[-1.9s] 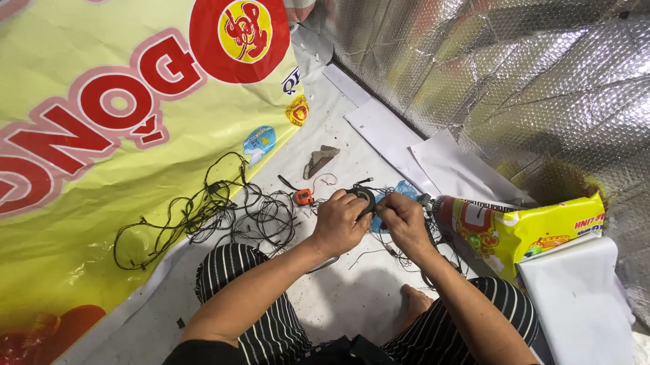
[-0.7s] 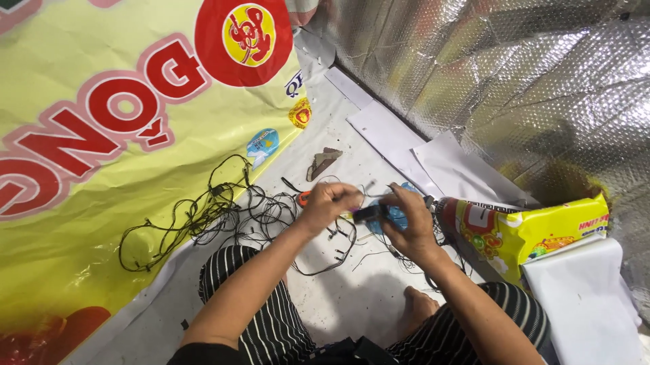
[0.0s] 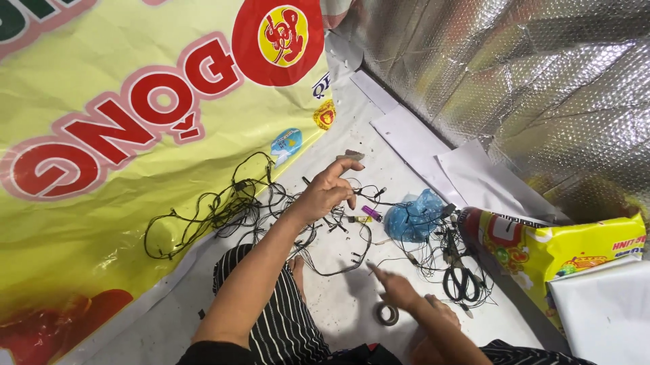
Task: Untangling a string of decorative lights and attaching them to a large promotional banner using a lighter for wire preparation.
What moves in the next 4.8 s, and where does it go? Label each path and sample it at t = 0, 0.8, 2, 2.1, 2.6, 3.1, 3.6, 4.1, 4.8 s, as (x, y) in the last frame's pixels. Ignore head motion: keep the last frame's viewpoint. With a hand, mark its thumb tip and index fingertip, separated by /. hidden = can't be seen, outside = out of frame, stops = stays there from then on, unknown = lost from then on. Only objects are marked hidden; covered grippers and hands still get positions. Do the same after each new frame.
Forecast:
small piece of black tape: (370, 265) (385, 190) (381, 194) (378, 194) (375, 196) (375, 198) (373, 198) (374, 202) (384, 212)
left hand: (346, 196)/(360, 169) (365, 211)/(382, 178) (361, 193)/(364, 199) (363, 194)/(367, 200) (372, 206)/(373, 205) (367, 208)/(373, 204) (371, 206)/(372, 205) (372, 211)/(371, 214) (378, 221)/(377, 225)
right hand: (384, 296)/(369, 261) (374, 217)/(385, 188) (394, 239)/(387, 191) (392, 238)/(385, 191) (385, 242)/(378, 193) (390, 244)/(377, 194) (386, 244)/(378, 196) (384, 238)/(378, 199) (400, 219)/(396, 194)

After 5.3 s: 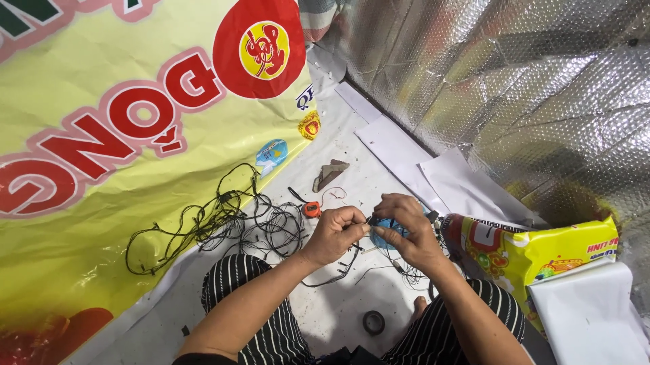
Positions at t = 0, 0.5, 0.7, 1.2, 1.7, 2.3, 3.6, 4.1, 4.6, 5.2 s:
small piece of black tape: (373, 220) (372, 219) (371, 219) (371, 218) (371, 219) (371, 224) (373, 233) stops
right hand: (373, 231)/(372, 218) (374, 231)/(373, 227) (376, 230)/(374, 224) (374, 226)/(374, 226) (379, 229)/(381, 222) (378, 232)/(373, 225) (379, 232)/(376, 232) (381, 239)/(374, 237) stops

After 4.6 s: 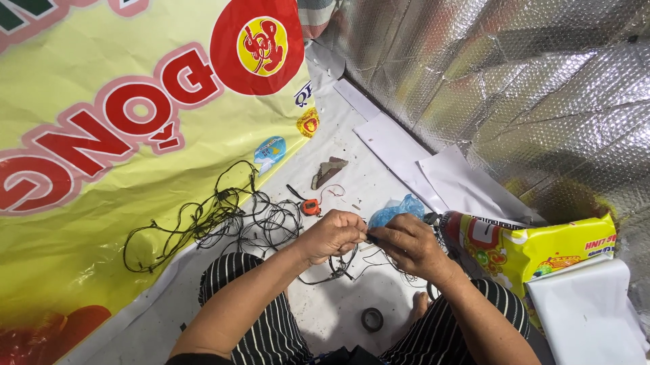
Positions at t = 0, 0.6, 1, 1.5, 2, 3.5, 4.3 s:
left hand: (362, 235)/(365, 237) (362, 235)/(366, 236) (362, 240)/(367, 239) (369, 245)/(370, 248) (364, 238)/(365, 242) (341, 209)/(347, 207) (347, 235)/(352, 226)
right hand: (378, 241)/(371, 234) (376, 236)/(375, 236) (376, 233)/(376, 239) (381, 236)/(379, 233) (373, 239)/(370, 235) (367, 228)/(363, 194) (370, 234)/(372, 228)

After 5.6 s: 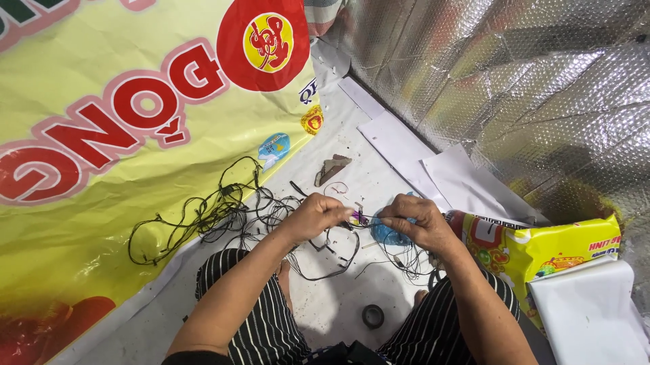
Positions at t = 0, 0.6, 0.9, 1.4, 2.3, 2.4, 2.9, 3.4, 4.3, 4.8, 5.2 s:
left hand: (350, 212)/(344, 226) (345, 210)/(343, 219) (339, 204)/(340, 210) (322, 198)/(324, 203) (340, 206)/(338, 213) (341, 208)/(340, 214) (355, 198)/(360, 204) (360, 213)/(358, 219) (364, 212)/(364, 217) (361, 208)/(365, 211) (341, 172)/(344, 179)
right hand: (382, 222)/(378, 221) (385, 215)/(381, 212) (387, 205)/(386, 202) (395, 195)/(390, 186) (373, 214)/(369, 217) (375, 212)/(373, 216) (374, 218)/(374, 223) (376, 211)/(374, 215) (373, 209)/(372, 207) (372, 206)/(368, 204) (386, 188)/(385, 192)

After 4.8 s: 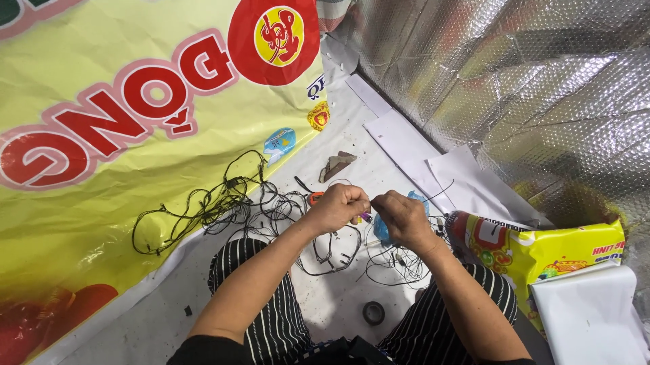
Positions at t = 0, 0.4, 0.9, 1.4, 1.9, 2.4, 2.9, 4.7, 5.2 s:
black string of lights with control box: (261, 206) (262, 209) (282, 216) (287, 212) (284, 218) (268, 217) (274, 210) (280, 206) (286, 197)
left hand: (365, 207)/(369, 211) (346, 171)/(350, 178) (310, 151)/(313, 156) (307, 154)/(308, 157) (304, 155)/(307, 158) (238, 148)/(243, 149) (229, 157)/(233, 157) (219, 143)/(221, 145) (164, 154)/(166, 156)
right hand: (376, 205)/(372, 203) (391, 188)/(389, 192) (407, 168)/(396, 172) (397, 196)/(394, 184) (379, 235)/(377, 224) (388, 213)/(385, 205) (487, 187)/(446, 179) unknown

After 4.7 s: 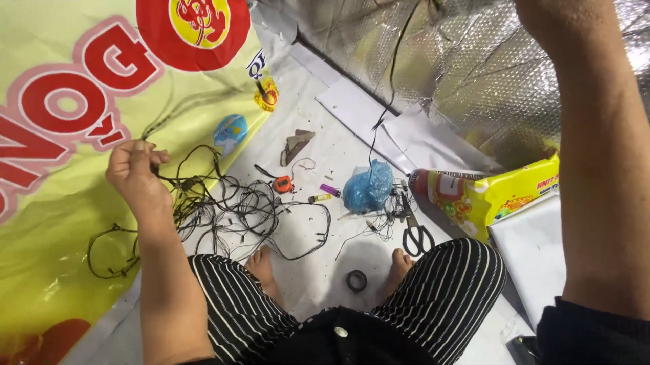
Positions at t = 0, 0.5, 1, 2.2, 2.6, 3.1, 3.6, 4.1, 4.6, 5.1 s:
black string of lights with control box: (232, 201) (230, 193) (227, 201) (221, 198) (233, 206) (221, 195) (221, 193) (218, 195) stops
left hand: (143, 144)/(145, 146) (76, 168)/(80, 170) (118, 164)/(119, 161) (171, 158)/(178, 162) (228, 190)/(231, 195) (290, 181)/(292, 163) (343, 160)/(344, 157) (318, 147)/(320, 147) (322, 155)/(320, 149) (283, 128)/(287, 125)

